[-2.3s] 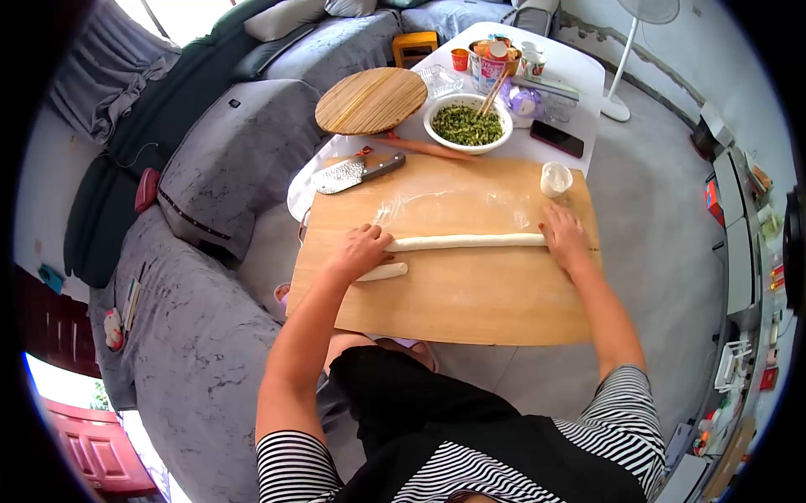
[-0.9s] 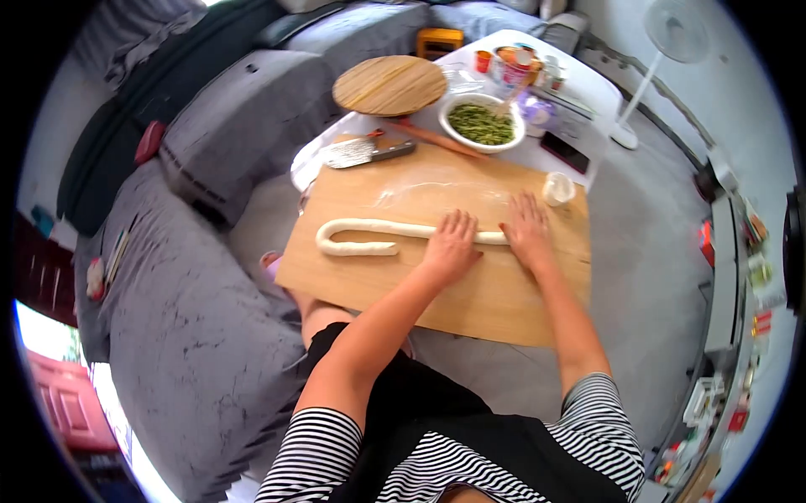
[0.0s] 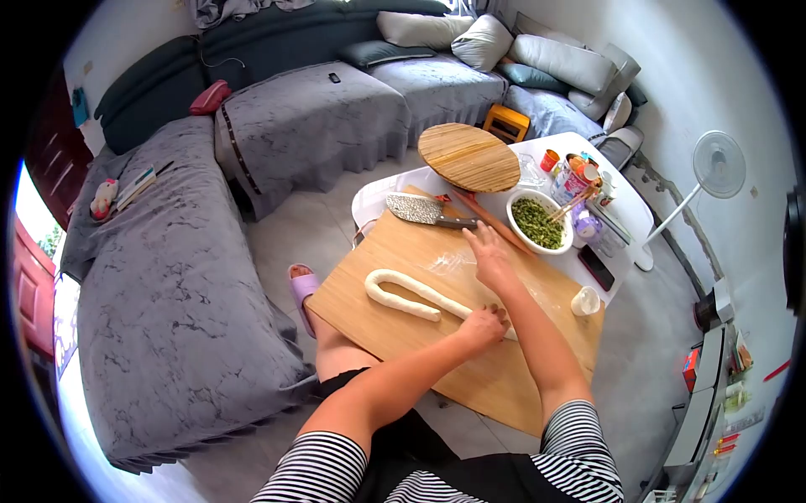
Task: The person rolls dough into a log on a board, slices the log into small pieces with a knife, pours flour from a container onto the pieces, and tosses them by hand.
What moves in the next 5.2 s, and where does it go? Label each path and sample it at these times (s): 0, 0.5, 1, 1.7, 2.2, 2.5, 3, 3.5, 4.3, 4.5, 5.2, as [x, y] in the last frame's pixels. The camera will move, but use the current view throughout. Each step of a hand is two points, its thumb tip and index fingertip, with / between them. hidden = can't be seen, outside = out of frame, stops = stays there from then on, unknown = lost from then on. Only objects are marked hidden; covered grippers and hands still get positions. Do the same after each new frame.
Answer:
long white dough log: [418, 288] [408, 283] [453, 307] [479, 322] [483, 322] [486, 323] [486, 323] [475, 318] [463, 311] stops
kitchen knife with dark handle: [429, 214] [428, 212] [576, 343] [566, 376] [552, 376] [551, 375] [552, 375] [550, 361] [544, 360] [546, 361] [545, 346]
left hand: [498, 339]/[500, 326] [499, 331]/[504, 319] [507, 346]/[507, 328] [548, 361]/[551, 346] [541, 367]/[545, 358] [540, 368]/[545, 359] [538, 368]/[545, 358] [532, 364]/[541, 353] [532, 347]/[534, 341] [531, 348]/[535, 341] [528, 345]/[528, 342]
right hand: [478, 253]/[470, 232] [451, 227]/[443, 212] [571, 357]/[574, 356] [566, 399]/[572, 389] [555, 404]/[562, 395] [555, 402]/[562, 394] [556, 398]/[562, 394] [556, 379]/[560, 379] [552, 384]/[556, 381] [553, 384]/[558, 382] [553, 363]/[556, 354]

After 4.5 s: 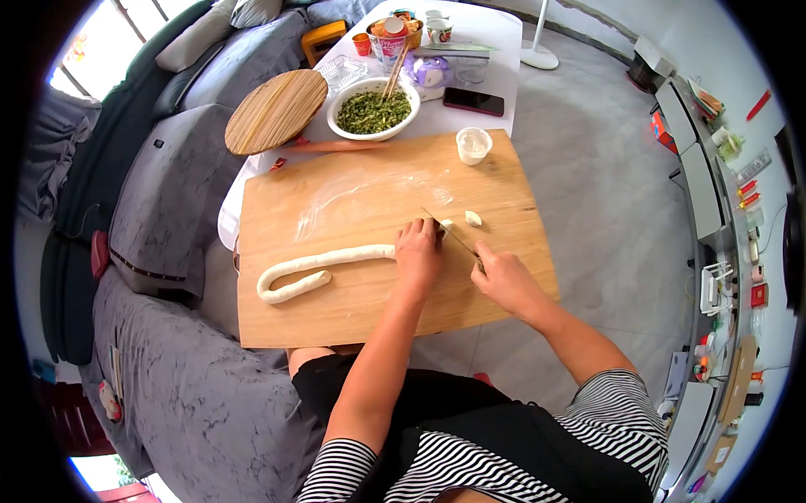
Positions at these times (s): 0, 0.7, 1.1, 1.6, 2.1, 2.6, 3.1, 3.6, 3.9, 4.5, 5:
long white dough log: [336, 257] [335, 257] [338, 257] [333, 257] [324, 258] [325, 259] [322, 259] [316, 262] [315, 263] [307, 263] [304, 263]
kitchen knife with dark handle: [458, 241] [450, 226] [453, 254] [452, 250] [440, 245] [436, 248] [433, 246] [429, 241] [431, 261] [424, 234] [410, 253]
left hand: [436, 237]/[434, 228] [431, 237]/[429, 233] [440, 251]/[435, 238] [441, 251]/[434, 239] [418, 242]/[413, 233] [412, 246]/[414, 236] [413, 245]/[413, 233] [415, 253]/[411, 243] [416, 258]/[411, 246] [401, 250]/[397, 242] [389, 247]/[389, 237]
right hand: [476, 265]/[481, 259] [463, 242]/[462, 228] [471, 281]/[475, 274] [462, 268]/[467, 261] [456, 271]/[463, 265] [450, 273]/[456, 269] [447, 269]/[453, 264] [443, 267]/[449, 260] [443, 286]/[451, 281] [434, 259]/[439, 252] [426, 275]/[433, 269]

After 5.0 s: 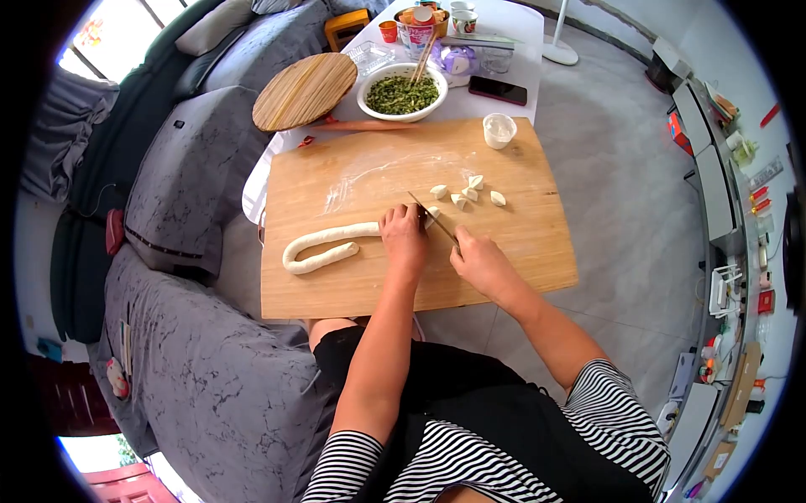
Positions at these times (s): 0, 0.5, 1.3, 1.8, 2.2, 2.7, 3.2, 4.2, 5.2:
long white dough log: [332, 234] [333, 234] [374, 236] [368, 238] [367, 239] [368, 240] [355, 241] [376, 235] [375, 234]
kitchen knife with dark handle: [440, 225] [436, 212] [480, 219] [481, 217] [479, 209] [486, 204] [482, 215] [487, 226] [480, 213]
left hand: [417, 222]/[418, 212] [421, 226]/[411, 214] [338, 235]/[311, 211] [321, 250]/[304, 237] [311, 216]/[320, 205] [323, 218]/[323, 195] [435, 224]/[425, 206] [471, 232]/[470, 222] [470, 234]/[466, 219]
right hand: [454, 247]/[461, 242] [444, 228]/[445, 220] [493, 243]/[498, 239] [490, 243]/[496, 240] [490, 237]/[495, 234] [497, 231]/[502, 228] [495, 236]/[504, 237] [504, 253]/[512, 250] [495, 236]/[498, 229]

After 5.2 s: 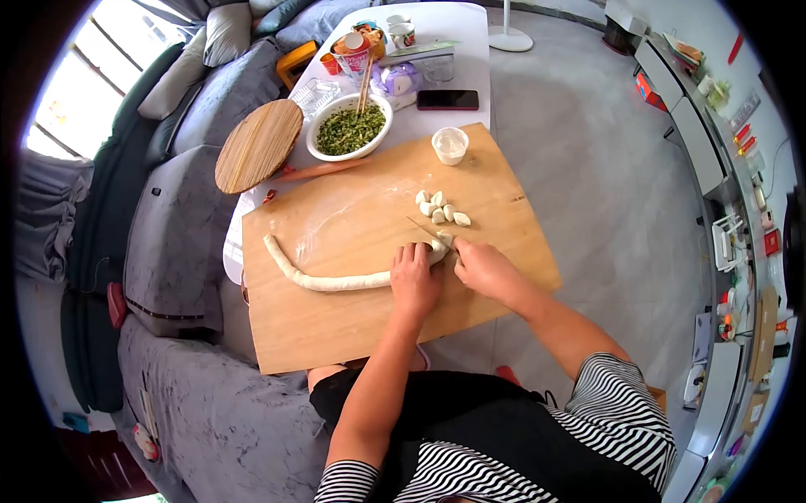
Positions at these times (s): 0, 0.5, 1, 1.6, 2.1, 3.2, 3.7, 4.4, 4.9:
long white dough log: [341, 283] [336, 283] [336, 282] [336, 283] [336, 283] [329, 284] stops
kitchen knife with dark handle: [441, 241] [433, 253] [437, 258] [434, 250] [432, 272] [418, 268] [415, 267] [408, 281] [411, 283]
left hand: [436, 263]/[428, 250] [413, 255]/[409, 250] [418, 257]/[415, 254] [412, 258]/[408, 255] [425, 272]/[418, 264] [403, 267]/[397, 262] [399, 269]/[397, 262] [403, 278]/[396, 274] [406, 277]/[397, 273]
right hand: [460, 262]/[462, 254] [458, 274]/[461, 266] [463, 280]/[467, 273] [454, 267]/[455, 258] [457, 296]/[461, 289] [440, 290]/[443, 281] [435, 287]/[439, 280] [431, 306]/[435, 297] [430, 305]/[435, 296]

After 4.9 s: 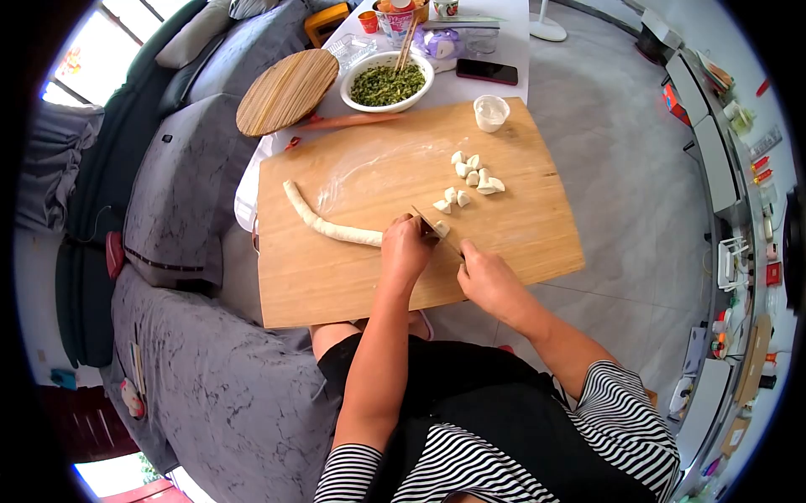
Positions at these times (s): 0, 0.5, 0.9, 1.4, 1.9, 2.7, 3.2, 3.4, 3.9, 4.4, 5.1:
long white dough log: [348, 234] [348, 234] [373, 233] [379, 233] [381, 232] [369, 230] [369, 230] [367, 229] [376, 233] [360, 246] [359, 247]
kitchen knife with dark handle: [445, 239] [450, 209] [464, 199] [464, 224] [464, 226] [456, 228] [459, 243] [457, 242] [459, 202] [456, 228] [459, 218]
left hand: [436, 234]/[427, 230] [419, 250]/[410, 233] [436, 235]/[423, 227] [452, 230]/[448, 221] [449, 229]/[445, 220] [445, 238]/[439, 231] [449, 242]/[443, 235] [448, 243]/[443, 233] [331, 228]/[342, 214] [370, 263]/[358, 242] [426, 224]/[416, 215]
right hand: [462, 265]/[467, 255] [464, 230]/[465, 223] [481, 226]/[485, 221] [484, 250]/[489, 244] [482, 252]/[487, 246] [477, 256]/[479, 245] [477, 271]/[483, 265] [474, 267]/[479, 259] [474, 228]/[478, 219] [473, 251]/[479, 244] [476, 244]/[484, 239]

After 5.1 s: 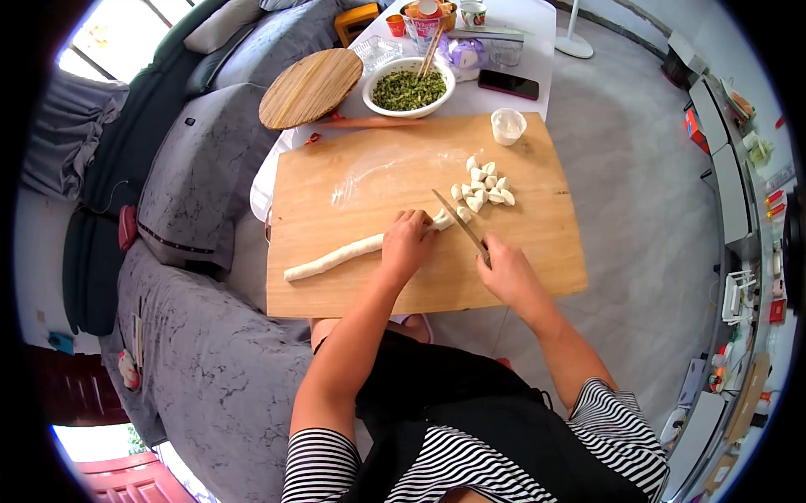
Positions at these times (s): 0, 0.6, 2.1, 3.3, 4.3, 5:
long white dough log: [366, 246] [368, 249] [351, 250] [344, 252] [338, 257] [336, 259]
kitchen knife with dark handle: [465, 228] [453, 244] [422, 220] [414, 219] [399, 226] [395, 250]
left hand: [434, 231]/[425, 221] [440, 245]/[435, 232] [408, 227]/[405, 224] [398, 236]/[392, 229] [389, 246]/[384, 237] [397, 251]/[388, 241]
right hand: [479, 255]/[488, 251] [466, 273]/[474, 269] [436, 239]/[440, 233] [427, 245]/[432, 237] [415, 248]/[417, 239] [413, 273]/[417, 264]

